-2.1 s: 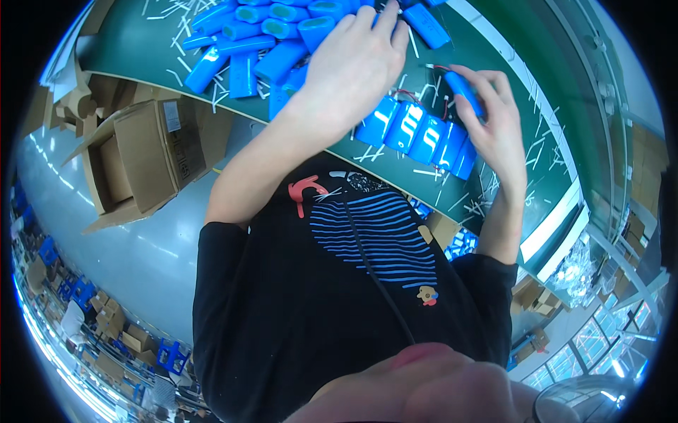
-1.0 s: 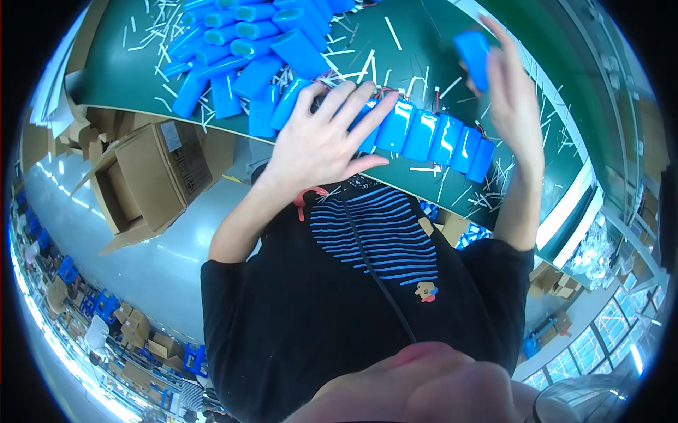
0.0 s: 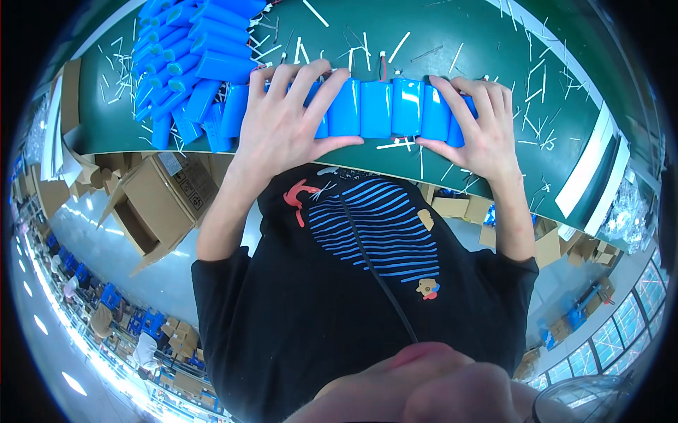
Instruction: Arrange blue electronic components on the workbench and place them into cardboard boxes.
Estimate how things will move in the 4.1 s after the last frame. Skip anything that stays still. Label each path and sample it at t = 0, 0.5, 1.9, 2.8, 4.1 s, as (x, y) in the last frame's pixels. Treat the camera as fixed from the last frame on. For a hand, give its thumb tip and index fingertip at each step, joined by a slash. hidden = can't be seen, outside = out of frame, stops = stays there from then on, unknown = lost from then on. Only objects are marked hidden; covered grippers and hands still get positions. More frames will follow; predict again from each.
group of blue battery packs: (459, 116) (527, 38) (520, 22) stops
blue battery pack: (343, 108) (448, 23) hidden outside outside
blue battery pack: (314, 110) (394, 18) hidden outside outside
blue battery pack: (278, 111) hidden hidden hidden (313, 38)
left hand: (357, 137)/(343, 72) (452, 58)/outside (369, 7)/outside (340, 0)/outside outside
right hand: (421, 137)/(436, 78) (500, 57)/(524, 12) (429, 88)/(427, 29) unknown

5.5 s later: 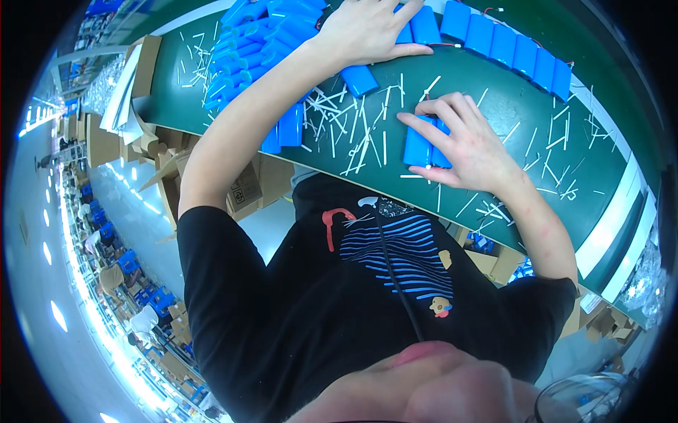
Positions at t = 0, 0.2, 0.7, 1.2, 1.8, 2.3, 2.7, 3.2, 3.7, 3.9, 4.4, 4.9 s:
blue battery pack: (503, 44) (503, 44) (503, 44) (498, 44) (500, 43) (484, 39) stops
group of blue battery packs: (543, 69) (543, 69) (543, 69) (540, 66) (541, 68) (528, 60) stops
pair of blue battery packs: (429, 143) (447, 129) (578, 97) (571, 91) (573, 96) stops
blue battery pack: (425, 25) (419, 27) (425, 12) (426, 16) (428, 23) (415, 14) stops
blue battery pack: (400, 29) (395, 30) (399, 10) (403, 16) (396, 10) (390, 5) stops
blue battery pack: hidden hidden hidden hidden hidden hidden hidden (207, 5) (215, 32) (215, 29) (215, 24) (215, 19)
blue battery pack: hidden hidden hidden hidden hidden hidden (223, 21) (223, 21) (223, 21) (227, 19) (235, 10) (229, 12)
blue battery pack: hidden hidden hidden hidden hidden outside outside outside outside outside outside (232, 2)
left hand: (416, 55)/(397, 20) (422, 47)/(412, 2) (419, 37)/(404, 4) (440, 47)/(430, 9) (453, 50)/(451, 8) outside (201, 11)/outside (214, 3)/outside (220, 21)/(210, 12) (232, 24)/(223, 6) outside (229, 21)/outside
right hand: (421, 159)/(404, 117) (446, 146)/(431, 96) (559, 111)/(568, 70) (548, 89)/(562, 57) (546, 93)/(562, 62) (573, 96)/(578, 66) (601, 87)/(588, 63) (602, 89)/(588, 70) (596, 86)/(583, 69) stops

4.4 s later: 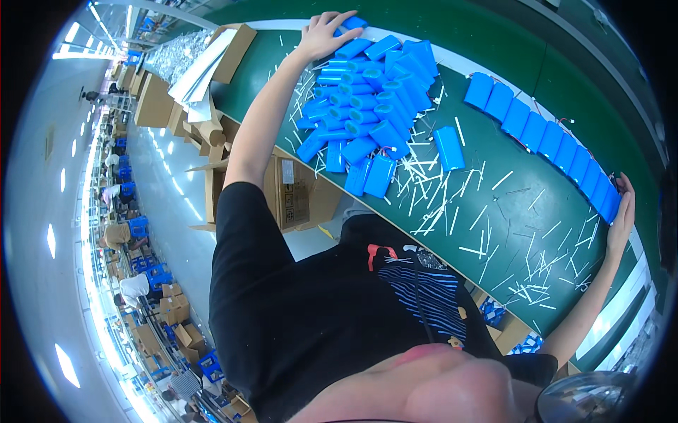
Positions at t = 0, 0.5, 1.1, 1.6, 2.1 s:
blue battery pack: (321, 42) (323, 38) (307, 43) (308, 44) (312, 41)
blue battery pack: (339, 34) (337, 35) (322, 37) stops
blue battery pack: (355, 23) (345, 27) (336, 31) (336, 31) (342, 28)
blue battery pack: (353, 49) (353, 49) (294, 31) (295, 48) hidden
left hand: (357, 30)/(347, 13) (336, 45)/(354, 29) (297, 44)/(296, 16) (312, 57)/(303, 30) (342, 46)/(327, 18)

